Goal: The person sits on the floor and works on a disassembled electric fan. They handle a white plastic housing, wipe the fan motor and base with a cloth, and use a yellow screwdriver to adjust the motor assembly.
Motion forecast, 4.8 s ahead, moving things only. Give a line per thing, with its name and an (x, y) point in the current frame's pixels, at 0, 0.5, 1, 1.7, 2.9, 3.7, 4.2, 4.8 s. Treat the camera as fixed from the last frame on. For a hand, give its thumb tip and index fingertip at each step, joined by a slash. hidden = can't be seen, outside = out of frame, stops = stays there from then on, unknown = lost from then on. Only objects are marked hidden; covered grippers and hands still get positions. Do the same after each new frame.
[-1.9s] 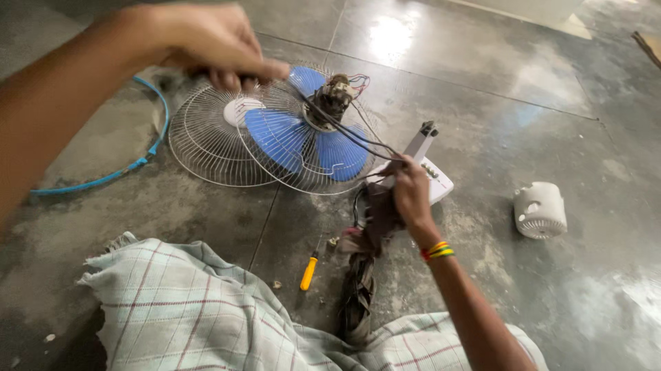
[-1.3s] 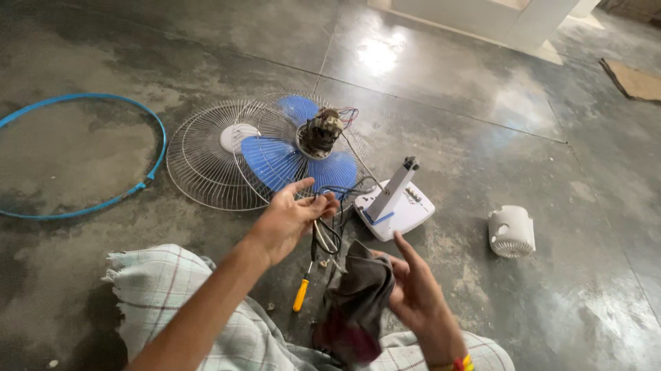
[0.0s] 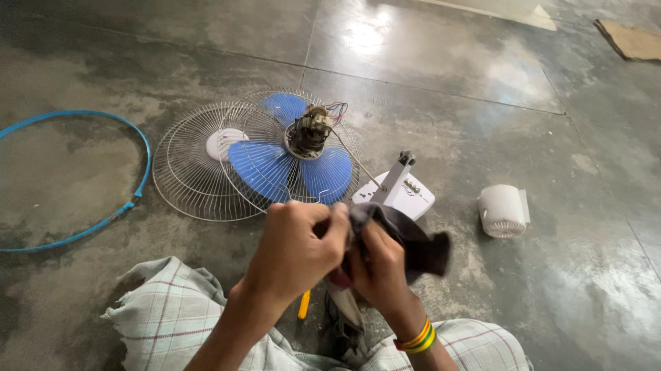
grey and maroon cloth: (380, 245) (370, 282) (371, 280) (341, 266) (353, 282) (338, 261) (380, 269) (375, 282)
black power cord: (323, 216) (309, 200) (280, 211) (324, 210) (302, 257) (198, 236) (183, 246) (262, 229)
left hand: (340, 213)/(329, 241) (259, 157)/(250, 187) (223, 149)/(217, 176) (318, 215)/(311, 215) (290, 232)/(281, 210) (322, 205)/(309, 191) (272, 256)/(254, 257) (249, 221)/(228, 238)
right hand: (353, 240)/(352, 229) (358, 248)/(359, 250) (371, 248)/(361, 244) (337, 235)/(342, 238) (361, 258)/(348, 249) (345, 225)/(348, 229) (445, 253)/(434, 242) (342, 251)/(343, 250)

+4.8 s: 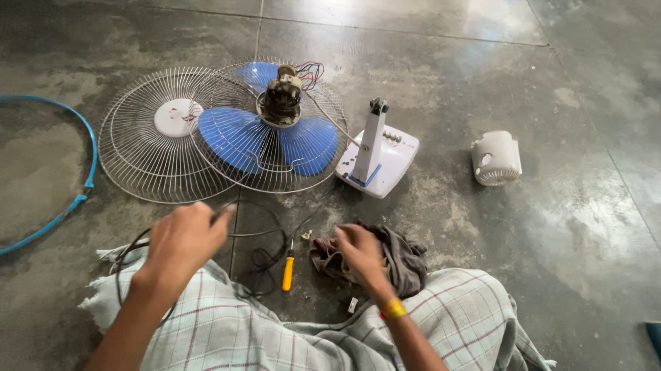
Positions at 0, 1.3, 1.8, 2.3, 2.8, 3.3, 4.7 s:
grey and maroon cloth: (380, 260) (380, 260) (374, 264) (346, 265) (260, 279) (309, 278) (328, 262)
black power cord: (248, 222) (136, 278) (166, 262) (235, 259) (237, 225) (199, 219) (297, 248)
left hand: (231, 215)/(211, 235) (65, 271)/(74, 277) (95, 252)/(81, 280) (200, 222)/(198, 229) (226, 226)/(228, 232) (125, 215)/(116, 181) (304, 252)/(295, 245)
right hand: (337, 231)/(338, 230) (420, 187)/(408, 196) (431, 249)/(427, 243) (361, 217)/(347, 206) (272, 239)/(246, 210) (324, 247)/(308, 233) (377, 243)/(374, 216)

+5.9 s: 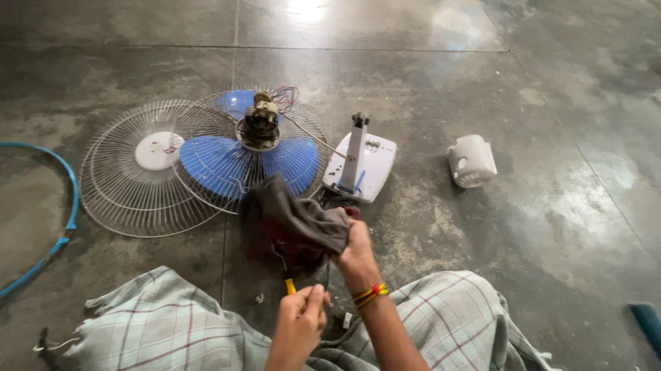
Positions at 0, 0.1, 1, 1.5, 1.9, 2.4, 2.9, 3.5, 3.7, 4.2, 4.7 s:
grey and maroon cloth: (294, 225) (310, 217) (311, 236) (300, 237) (312, 224) (317, 219) (316, 228) (325, 219) (317, 239) (312, 243) (318, 250)
black power cord: (328, 276) (326, 323) (317, 278) (303, 335) (330, 274) (293, 354) (286, 336) (300, 315) (291, 323) (320, 273) (304, 297)
left hand: (317, 295)/(325, 313) (320, 307)/(326, 328) (309, 281)/(300, 277) (308, 265)/(311, 282) (315, 311)/(320, 322) (306, 252)/(297, 223) (292, 255)/(287, 259) (291, 279)/(289, 276) (278, 268)/(277, 267) (319, 279)/(319, 266) (326, 204)/(320, 212)
right hand: (338, 215)/(336, 209) (364, 212)/(350, 204) (342, 244)/(336, 237) (329, 232)/(316, 228) (342, 216)/(338, 202) (313, 223)/(308, 225) (328, 216)/(329, 213) (312, 211)/(316, 219) (310, 261)/(312, 261) (333, 221)/(321, 218) (332, 210)/(326, 212)

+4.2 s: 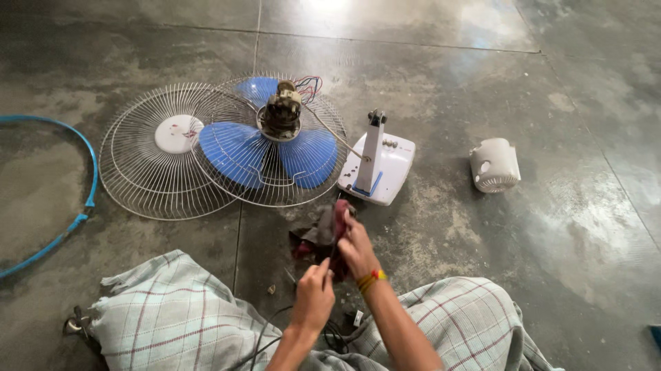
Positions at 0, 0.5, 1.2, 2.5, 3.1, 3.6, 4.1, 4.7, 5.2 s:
grey and maroon cloth: (322, 237) (328, 245) (326, 241) (329, 218) (326, 212) (338, 218) (327, 208) (337, 212) (324, 240)
black power cord: (328, 268) (310, 290) (309, 294) (352, 253) (321, 265) (319, 193) (307, 193) (337, 239) (335, 173)
left hand: (328, 274)/(328, 261) (337, 198)/(330, 207) (332, 204)/(325, 201) (343, 155)/(353, 167) (319, 126)/(322, 131) (340, 126)/(358, 131) (357, 143)/(363, 162) (340, 131)/(342, 147) (321, 127)/(331, 147)
right hand: (344, 216)/(332, 213) (344, 206)/(337, 206) (340, 218)/(331, 224) (363, 194)/(348, 197) (358, 198)/(335, 188) (352, 192)/(338, 195) (354, 171)/(345, 175) (361, 179)/(351, 181) (350, 195)/(344, 203)

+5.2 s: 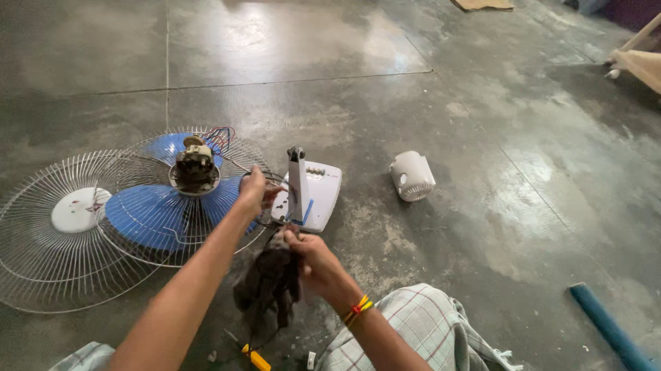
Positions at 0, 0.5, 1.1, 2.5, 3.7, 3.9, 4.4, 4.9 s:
grey and maroon cloth: (268, 283) (285, 237) (280, 259) (308, 255) (332, 225) (327, 256) (334, 247) (316, 292)
black power cord: (274, 211) (292, 239) (260, 230) (290, 155) (305, 127) (310, 151) (293, 121) (278, 127)
left hand: (254, 167)/(270, 184) (299, 147)/(303, 159) (253, 146)/(258, 145) (272, 150)/(284, 191) (331, 149)/(342, 157) (305, 129)/(316, 128) (335, 164)/(337, 178) (286, 124)/(292, 135)
right hand: (287, 232)/(282, 241) (293, 196)/(283, 205) (275, 235)/(279, 228) (334, 203)/(315, 213) (344, 187)/(326, 198) (346, 213)/(328, 227) (340, 210)/(330, 227) (334, 243)/(321, 261)

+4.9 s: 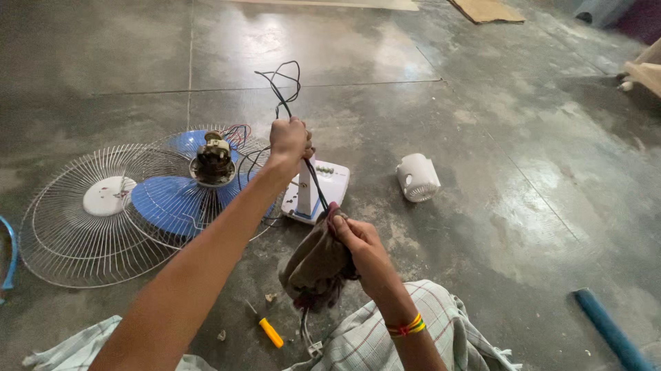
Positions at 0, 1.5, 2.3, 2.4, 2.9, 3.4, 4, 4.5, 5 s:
grey and maroon cloth: (318, 263) (308, 300) (334, 277) (320, 278) (334, 309) (398, 307) (356, 233) (358, 283) (330, 245)
black power cord: (289, 118) (291, 147) (307, 164) (309, 167) (305, 202) (284, 217) (321, 152) (324, 182) (331, 166)
left hand: (297, 119)/(301, 128) (307, 173)/(311, 173) (295, 145)/(294, 142) (290, 148)/(294, 151) (295, 153)/(293, 161) (258, 134)/(266, 138) (361, 155)/(376, 168) (312, 155)/(316, 134) (175, 209)/(126, 226)
right hand: (335, 220)/(323, 237) (328, 235)/(312, 244) (359, 242)/(343, 237) (362, 248)/(346, 234) (360, 290)/(353, 286) (441, 294)/(426, 271) (364, 213)/(361, 225) (362, 249)/(359, 241) (305, 210)/(338, 220)

